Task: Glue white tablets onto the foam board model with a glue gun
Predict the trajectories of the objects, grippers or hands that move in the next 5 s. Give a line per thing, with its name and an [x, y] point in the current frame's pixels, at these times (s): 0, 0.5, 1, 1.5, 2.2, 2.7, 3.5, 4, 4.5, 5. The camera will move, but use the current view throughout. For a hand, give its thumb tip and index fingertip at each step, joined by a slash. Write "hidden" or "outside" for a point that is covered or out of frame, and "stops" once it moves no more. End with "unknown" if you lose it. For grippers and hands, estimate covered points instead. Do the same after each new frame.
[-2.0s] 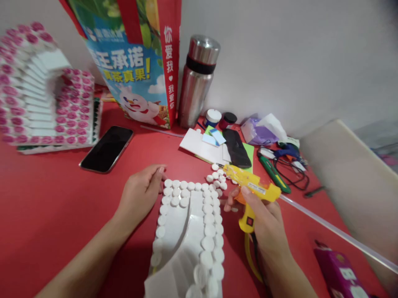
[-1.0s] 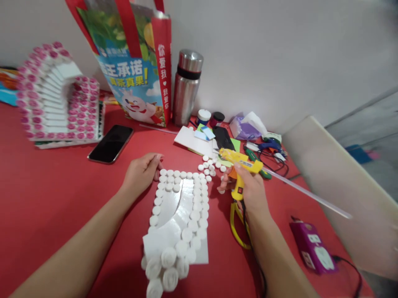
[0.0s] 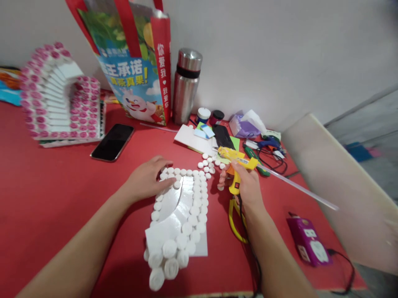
yellow hot glue gun: [238, 161] [237, 162] [239, 162] [238, 162] [238, 161] [238, 162] [238, 162] [259, 160] [260, 158] [255, 159]
left hand: [176, 178]/[173, 165] [175, 176]/[173, 166] [176, 174]/[173, 166] [182, 180]/[173, 166] [178, 190]/[176, 166] [173, 187]/[175, 168] [176, 187]/[174, 169] [173, 163]/[166, 149] [198, 165]/[202, 165] [198, 155]/[197, 152]
right hand: [233, 159]/[225, 168] [231, 160]/[226, 168] [232, 160]/[226, 168] [231, 160]/[226, 169] [231, 160]/[227, 169] [232, 161]/[226, 169] [232, 160]/[227, 169] [252, 156]/[244, 164] [254, 156]/[245, 164] [249, 156]/[240, 165]

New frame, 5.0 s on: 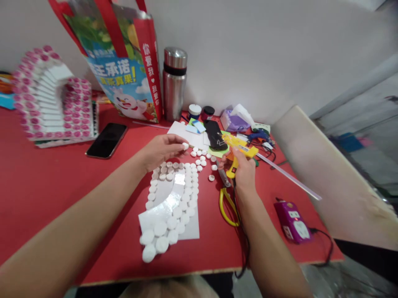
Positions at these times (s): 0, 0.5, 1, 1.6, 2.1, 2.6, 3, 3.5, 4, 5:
yellow hot glue gun: [239, 148] [212, 158] [207, 160] [207, 162] [206, 163] [207, 162] [204, 164] [203, 164] [205, 163] [212, 161]
round white tablet: [185, 146] [163, 151] [161, 152] [166, 157] [166, 158] [165, 154] [169, 156] [169, 155] [169, 156] hidden
left hand: [187, 147]/[187, 145] [163, 153]/[168, 149] [161, 155]/[164, 148] [167, 159]/[169, 155] [167, 161]/[169, 156] [168, 156]/[166, 152] [169, 158]/[168, 153] [170, 158]/[169, 153] [169, 157]/[169, 153] [160, 170]/[161, 166]
right hand: [234, 145]/[227, 155] [205, 161]/[197, 166] [200, 165]/[195, 172] [200, 166]/[197, 174] [199, 167]/[197, 178] [200, 167]/[197, 178] [195, 170]/[196, 185] [195, 170]/[197, 187] [196, 169]/[199, 187] [204, 164]/[204, 177]

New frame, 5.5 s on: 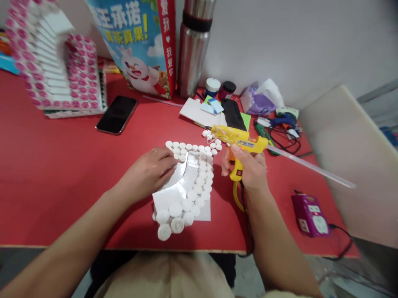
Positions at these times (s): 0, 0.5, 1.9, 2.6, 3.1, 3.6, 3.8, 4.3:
yellow hot glue gun: [241, 143] [241, 142] [247, 139] [251, 137] [250, 137] [263, 133] [265, 133] [266, 134]
white foam board model covered in tablets: [184, 185] [184, 185] [184, 185] [184, 185] [184, 182] [184, 175] stops
left hand: [176, 166]/[177, 168] [173, 165]/[175, 165] [165, 163]/[163, 154] [149, 205]/[149, 180] [160, 207]/[159, 174] unknown
right hand: [231, 145]/[228, 161] [231, 144]/[228, 160] [238, 141]/[232, 156] [242, 137]/[233, 150] [245, 135]/[234, 148] [256, 130]/[243, 143] [259, 130]/[246, 142] [260, 131]/[248, 142]

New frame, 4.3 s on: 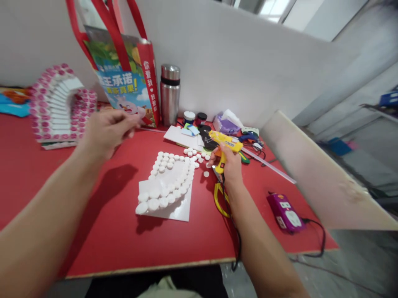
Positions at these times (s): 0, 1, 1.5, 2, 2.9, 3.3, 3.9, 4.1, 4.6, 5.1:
yellow hot glue gun: [225, 144] [221, 145] [220, 145] [217, 146] [204, 154] [202, 153] [202, 153] [202, 153] [203, 151] [208, 150]
round white tablet: hidden hidden [181, 138] [168, 112] [173, 142] [174, 143] [174, 145] [174, 144] [171, 142] hidden
left hand: [144, 120]/[140, 130] [186, 153]/[188, 151] [183, 140]/[182, 137] [173, 116]/[167, 112] [172, 147]/[173, 141] [174, 148]/[174, 142] [174, 149]/[175, 143] [174, 148]/[174, 142] [172, 146]/[172, 140] [167, 164]/[168, 161]
right hand: [220, 143]/[215, 152] [215, 144]/[211, 154] [214, 144]/[210, 154] [211, 144]/[209, 152] [197, 156]/[195, 170] [195, 157]/[197, 171] [195, 156]/[197, 171] [195, 156]/[197, 171] [196, 155]/[198, 170] [201, 151]/[202, 165]

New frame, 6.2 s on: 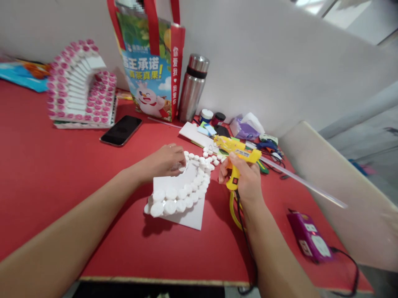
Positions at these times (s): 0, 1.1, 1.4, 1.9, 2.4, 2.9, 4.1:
left hand: [182, 169]/[183, 168] [184, 169]/[180, 168] [184, 170]/[180, 167] [183, 170]/[180, 167] [184, 170]/[180, 168] [185, 157]/[181, 155] unknown
right hand: [229, 152]/[225, 169] [230, 152]/[225, 169] [231, 152]/[224, 168] [230, 153]/[225, 168] [230, 153]/[225, 168] [233, 150]/[225, 159] [239, 148]/[230, 157]

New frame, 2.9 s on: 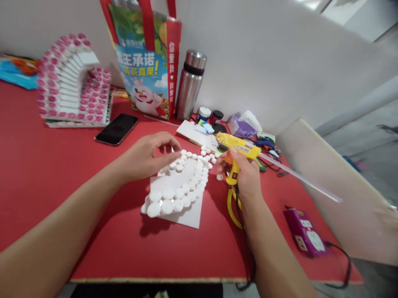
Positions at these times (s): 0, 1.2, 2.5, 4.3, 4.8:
yellow hot glue gun: [239, 148] [242, 147] [225, 156] [250, 147] [249, 147]
white foam board model covered in tablets: [176, 189] hidden hidden [176, 171] [176, 171]
right hand: [230, 148]/[223, 157] [237, 145]/[228, 155] [220, 149]/[215, 158] [246, 140]/[237, 153] [244, 141]/[236, 154]

